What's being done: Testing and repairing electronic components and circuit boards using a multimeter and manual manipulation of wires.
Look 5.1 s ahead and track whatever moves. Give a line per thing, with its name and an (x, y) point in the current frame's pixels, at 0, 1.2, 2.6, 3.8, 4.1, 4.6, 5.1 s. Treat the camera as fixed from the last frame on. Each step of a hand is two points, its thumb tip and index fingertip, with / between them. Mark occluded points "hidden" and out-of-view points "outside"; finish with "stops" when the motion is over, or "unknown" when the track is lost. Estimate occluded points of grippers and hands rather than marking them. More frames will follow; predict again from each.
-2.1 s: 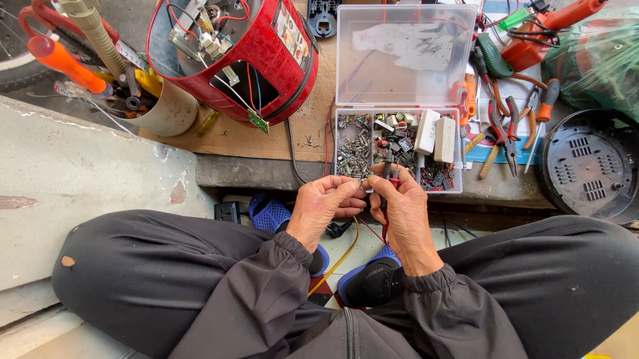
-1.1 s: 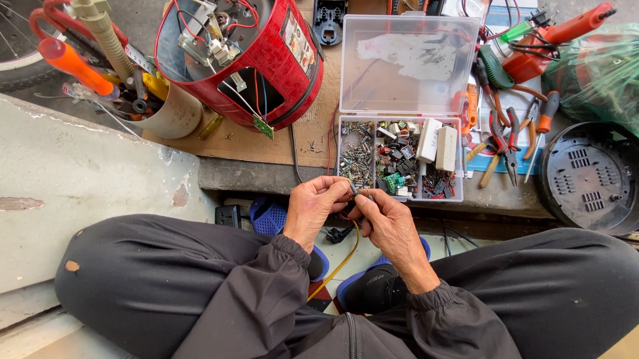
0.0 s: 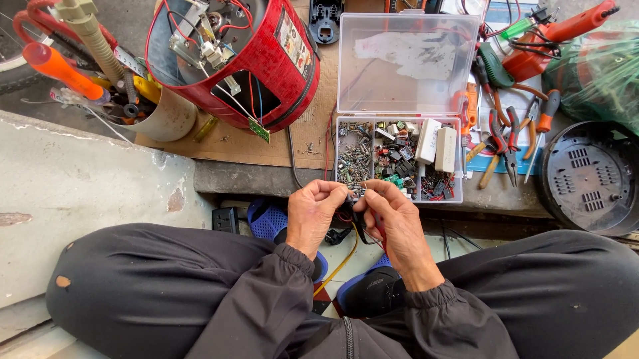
black multimeter probe: (357, 218) (356, 215) (347, 219) (349, 221) (351, 207) (345, 202) (348, 202)
red multimeter probe: (379, 225) (373, 220) (364, 227) (368, 234) hidden hidden hidden
small electronic component with wire leads: (353, 191) (356, 189) (351, 199) (351, 202) (347, 197) (340, 188) (310, 150)
left hand: (349, 192)/(347, 187) (354, 196)/(351, 190) (343, 205)/(343, 205) (344, 206)/(343, 206) (338, 189)/(342, 188) (335, 187)/(333, 183) (307, 150)/(309, 152)
right hand: (372, 193)/(365, 183) (370, 191)/(363, 183) (362, 203)/(356, 195) (363, 204)/(355, 197) (360, 204)/(348, 202) (346, 213)/(340, 205) (348, 209)/(341, 205)

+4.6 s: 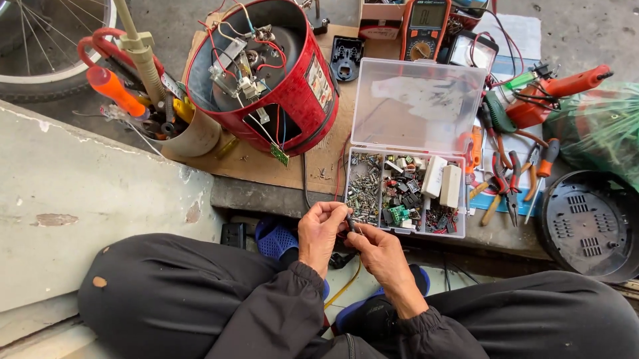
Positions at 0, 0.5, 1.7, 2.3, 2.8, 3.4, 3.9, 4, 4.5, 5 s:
black multimeter probe: (352, 226) (355, 226) (370, 217) (370, 216) (389, 206) (381, 204) (385, 211) stops
small electronic component with wire leads: (348, 212) (322, 174) hidden hidden hidden hidden hidden hidden hidden hidden
small electronic component with wire leads: hidden hidden hidden hidden (361, 171) (369, 191) (369, 195) stops
left hand: (344, 211)/(343, 207) (318, 173)/(320, 175) (359, 166)/(359, 163) (356, 170)/(353, 172) (355, 173)/(353, 170) (362, 193)/(359, 191) (362, 198)/(361, 199) (361, 197)/(361, 200) (366, 201)/(365, 195) (367, 207)/(369, 199)
right hand: (353, 237)/(347, 228) (355, 233)/(348, 228) (371, 222)/(366, 218) (371, 224)/(366, 219) (387, 196)/(378, 196) (377, 194)/(374, 192) (376, 197)/(374, 196) stops

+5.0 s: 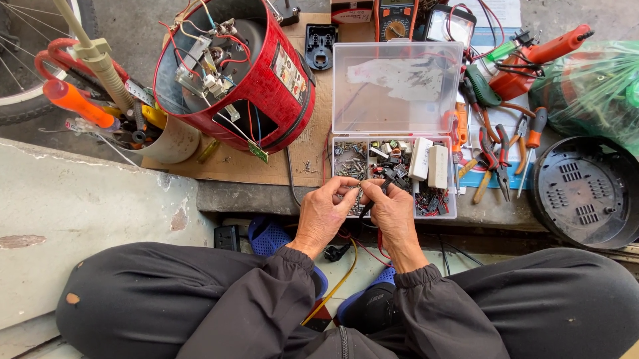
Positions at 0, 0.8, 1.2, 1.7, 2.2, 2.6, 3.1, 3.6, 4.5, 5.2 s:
black multimeter probe: (375, 197) (373, 202) (372, 203) (374, 198) (374, 198) (371, 198) (352, 207) (352, 208) (348, 219) (345, 222)
left hand: (356, 195)/(357, 186) (351, 192)/(352, 185) (353, 191)/(351, 185) (354, 189)/(351, 185) (356, 198)/(354, 191) (342, 186)/(340, 181) (345, 187)/(341, 177) (347, 187)/(343, 178) (346, 192)/(339, 176) (352, 198)/(345, 182)
right hand: (365, 185)/(364, 184) (364, 191)/(362, 187) (365, 191)/(362, 188) (363, 189)/(363, 187) (361, 191)/(361, 192) (359, 198)/(354, 192) (346, 216)/(338, 210) (348, 218)/(339, 211) (388, 199)/(373, 190) (369, 199)/(362, 188)

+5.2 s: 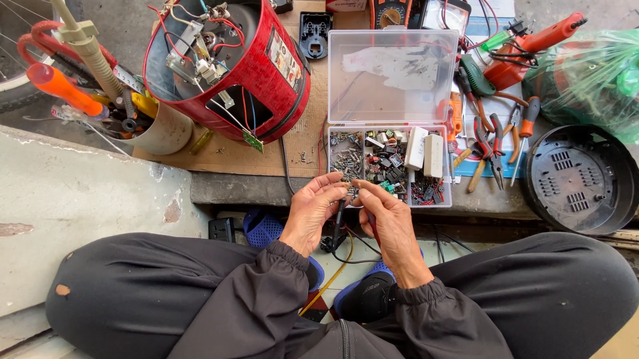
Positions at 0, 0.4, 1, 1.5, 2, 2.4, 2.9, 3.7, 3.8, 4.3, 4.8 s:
black multimeter probe: (339, 215) (336, 220) (337, 227) (338, 224) (337, 227) (338, 226) (331, 213) (424, 226) (427, 224) (433, 194) (422, 191)
red multimeter probe: (372, 223) (368, 224) (362, 228) (358, 230) hidden hidden hidden (400, 323) (404, 327) (383, 280) (364, 261)
small electronic component with wire leads: (348, 186) (349, 189) (349, 194) (349, 198) (347, 201) (348, 201) (351, 208) (364, 235) (367, 242) (377, 196) (369, 184)
left hand: (347, 191)/(339, 175) (351, 194)/(344, 176) (343, 206)/(346, 191) (344, 206)/(345, 192) (342, 207)/(344, 194) (342, 207)/(345, 194) (327, 191)/(326, 180) (355, 249)/(359, 203) (358, 257)/(361, 198) (368, 218)/(370, 171) (361, 202)/(364, 188)
right hand: (364, 191)/(356, 181) (357, 194)/(353, 185) (357, 208)/(350, 199) (358, 205)/(351, 199) (357, 206)/(350, 201) (356, 207)/(350, 200) (345, 213)/(341, 213) (401, 236)/(378, 221) (398, 239)/(379, 222) (396, 202)/(386, 196) (385, 192)/(380, 190)

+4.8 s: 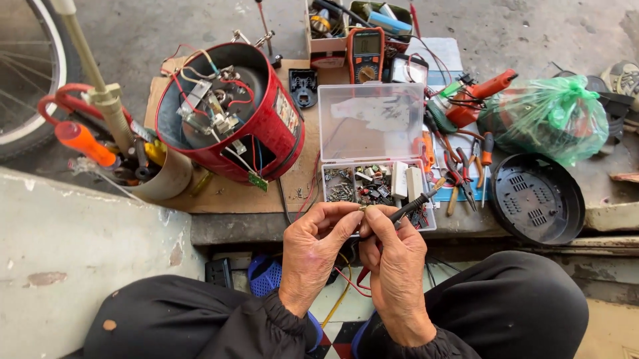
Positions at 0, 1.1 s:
black multimeter probe: (403, 211) (395, 222)

